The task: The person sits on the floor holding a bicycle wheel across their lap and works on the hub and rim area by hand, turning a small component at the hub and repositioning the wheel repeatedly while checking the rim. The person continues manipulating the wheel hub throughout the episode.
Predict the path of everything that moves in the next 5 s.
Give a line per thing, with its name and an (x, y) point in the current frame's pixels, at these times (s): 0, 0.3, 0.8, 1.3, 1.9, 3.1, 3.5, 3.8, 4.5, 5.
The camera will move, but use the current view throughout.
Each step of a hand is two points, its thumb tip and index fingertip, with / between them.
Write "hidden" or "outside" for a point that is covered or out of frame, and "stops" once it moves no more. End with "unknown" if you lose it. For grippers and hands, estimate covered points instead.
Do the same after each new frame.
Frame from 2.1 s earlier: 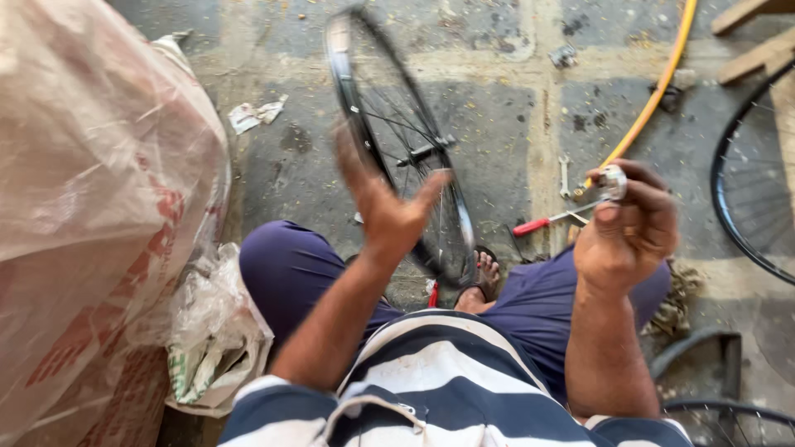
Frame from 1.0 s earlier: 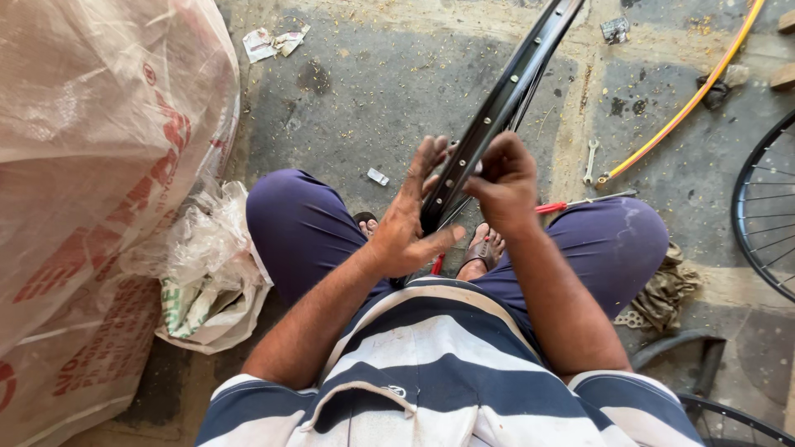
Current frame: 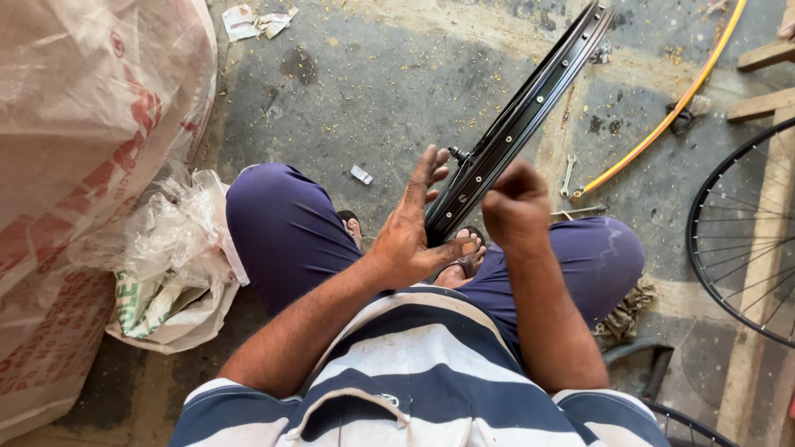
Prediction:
black spoked bicycle wheel: (499, 143) (501, 146) (504, 140) (508, 140) (512, 145) (513, 150) (515, 144) (516, 147) (513, 152) (500, 124)
left hand: (472, 249)/(425, 145) (469, 254)/(425, 148) (471, 250)/(429, 146) (476, 241)/(436, 140) (484, 249)/(446, 143) (476, 248)/(444, 149) (477, 246)/(444, 146) (482, 251)/(446, 151) (455, 258)/(444, 214) (460, 209)/(454, 168)
right hand: (476, 198)/(487, 179) (500, 194)/(499, 178) (476, 175)/(492, 156) (457, 177)/(458, 162) (474, 173)/(491, 157) (496, 204)/(476, 173) (486, 213)/(494, 169) (470, 172)/(486, 150) (499, 198)/(505, 180) (453, 194)/(458, 174)

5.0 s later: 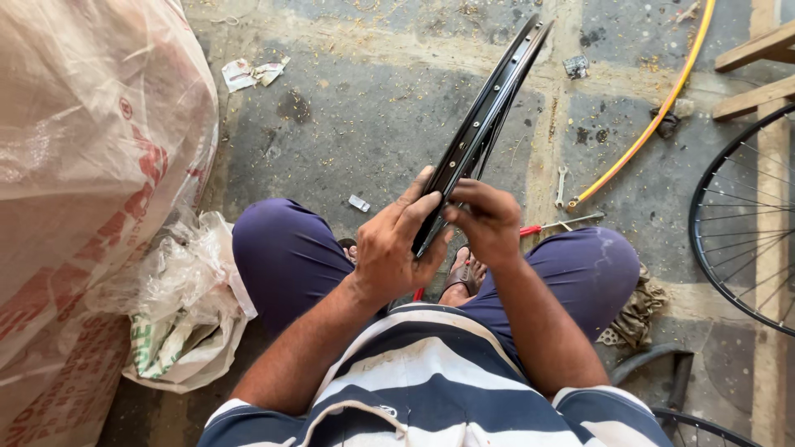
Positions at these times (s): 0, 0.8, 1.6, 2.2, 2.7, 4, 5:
black spoked bicycle wheel: (475, 147) (463, 157) (474, 159) (478, 160) stops
left hand: (447, 229)/(436, 191) (444, 235)/(435, 205) (453, 240)/(445, 211) (459, 243)/(451, 215) (458, 240)/(448, 211) (454, 240)/(448, 212) (458, 243)/(443, 190)
right hand: (444, 214)/(447, 195) (447, 217)/(463, 188) (450, 217)/(452, 187) (459, 211)/(464, 190) (476, 234)/(474, 192) (469, 234)/(445, 205) (454, 213)/(460, 191)

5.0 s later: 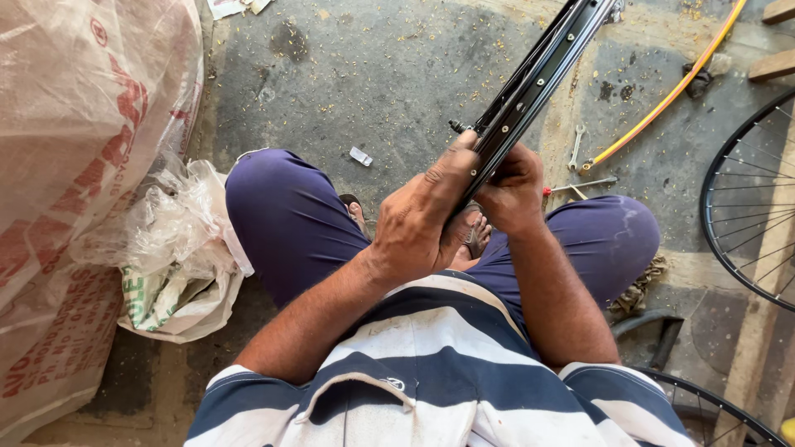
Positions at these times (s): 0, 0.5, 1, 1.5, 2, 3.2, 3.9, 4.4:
black spoked bicycle wheel: (507, 122) (503, 123) (493, 116) (490, 118) (496, 128) (496, 124) (495, 125) (478, 122)
left hand: (474, 210)/(465, 151) (470, 212)/(434, 141) (517, 135)/(506, 31) (479, 179)/(469, 86) (480, 216)/(430, 109) (480, 213)/(437, 110) (484, 212)/(441, 110) (496, 119)/(501, 39)
right hand: (467, 174)/(476, 151) (468, 180)/(477, 146) (453, 147)/(470, 126) (478, 173)/(513, 155) (468, 182)/(458, 140) (469, 189)/(483, 156) (470, 145)/(490, 136) (469, 146)/(474, 128)

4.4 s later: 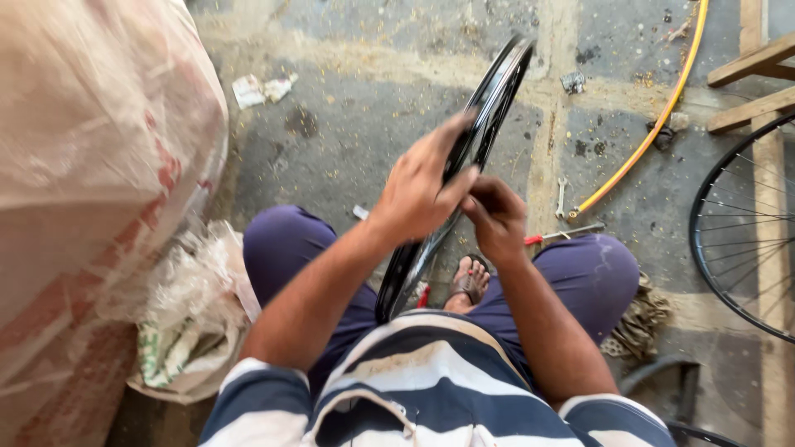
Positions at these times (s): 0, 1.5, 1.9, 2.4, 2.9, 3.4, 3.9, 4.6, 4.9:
black spoked bicycle wheel: (460, 174) (489, 164) (482, 177) (487, 173) (486, 175) (487, 168) stops
small silver spoke key: hidden (460, 216) hidden hidden hidden hidden hidden (467, 199) (468, 197)
left hand: (475, 171)/(471, 108) (450, 245)/(447, 211) (462, 251)/(429, 206) (472, 255)/(427, 199) (474, 252)/(431, 196) (477, 252)/(449, 199) stops
right hand: (457, 196)/(460, 181) (444, 218)/(449, 193) (455, 232)/(454, 187) (472, 228)/(482, 192) (465, 207)/(472, 185) (472, 234)/(479, 193) (476, 233)/(456, 209) (462, 202)/(459, 190) (473, 193)/(506, 199)

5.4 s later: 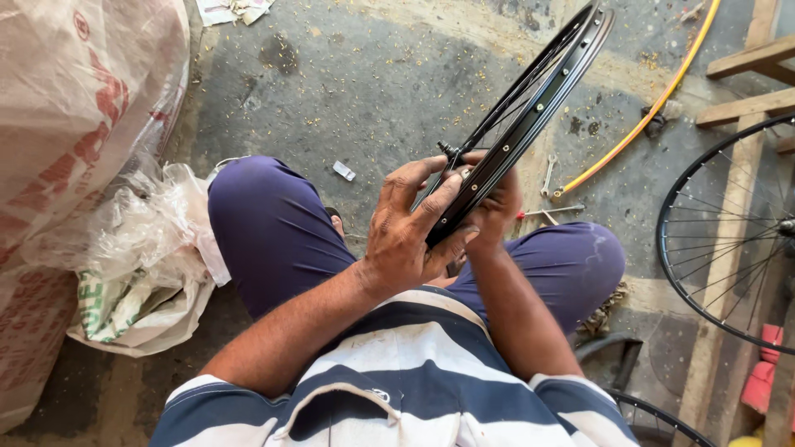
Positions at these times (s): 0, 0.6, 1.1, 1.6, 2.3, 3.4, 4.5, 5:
black spoked bicycle wheel: (501, 140) (496, 142) (488, 151) (482, 135) (482, 134) (481, 141) stops
left hand: (474, 232)/(457, 177) (468, 235)/(451, 179) (481, 219)/(464, 136) (448, 202)/(444, 169) (455, 209)/(446, 176) (458, 221)/(409, 137) (462, 230)/(417, 139) (464, 230)/(423, 142)
right hand: (479, 168)/(485, 149) (457, 190)/(482, 192) (449, 215)/(456, 196) (447, 184)/(452, 168) (444, 198)/(448, 161) (450, 198)/(465, 172) (469, 202)/(477, 190) (444, 197)/(456, 159)

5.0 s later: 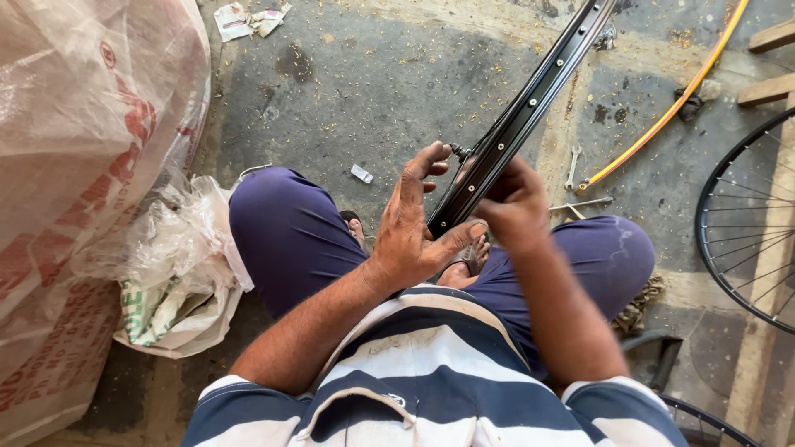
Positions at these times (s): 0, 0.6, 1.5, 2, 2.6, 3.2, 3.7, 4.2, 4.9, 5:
small silver spoke key: hidden hidden hidden (494, 176) (471, 186) (470, 185) hidden hidden hidden hidden
left hand: (480, 232)/(434, 144) (482, 238)/(437, 146) (485, 239)/(442, 148) (488, 174)/(495, 115) (460, 216)/(457, 178) (464, 216)/(460, 175) (470, 218)/(462, 181) (479, 228)/(450, 185) (479, 229)/(437, 160) (480, 229)/(437, 159)
right hand: (460, 198)/(470, 158) (456, 215)/(443, 183) (470, 215)/(491, 209) (477, 194)/(495, 187) (463, 196)/(472, 174) (453, 188)/(461, 155) (474, 201)/(480, 184) (462, 192)/(466, 161) (474, 206)/(485, 158) (486, 201)/(497, 187)

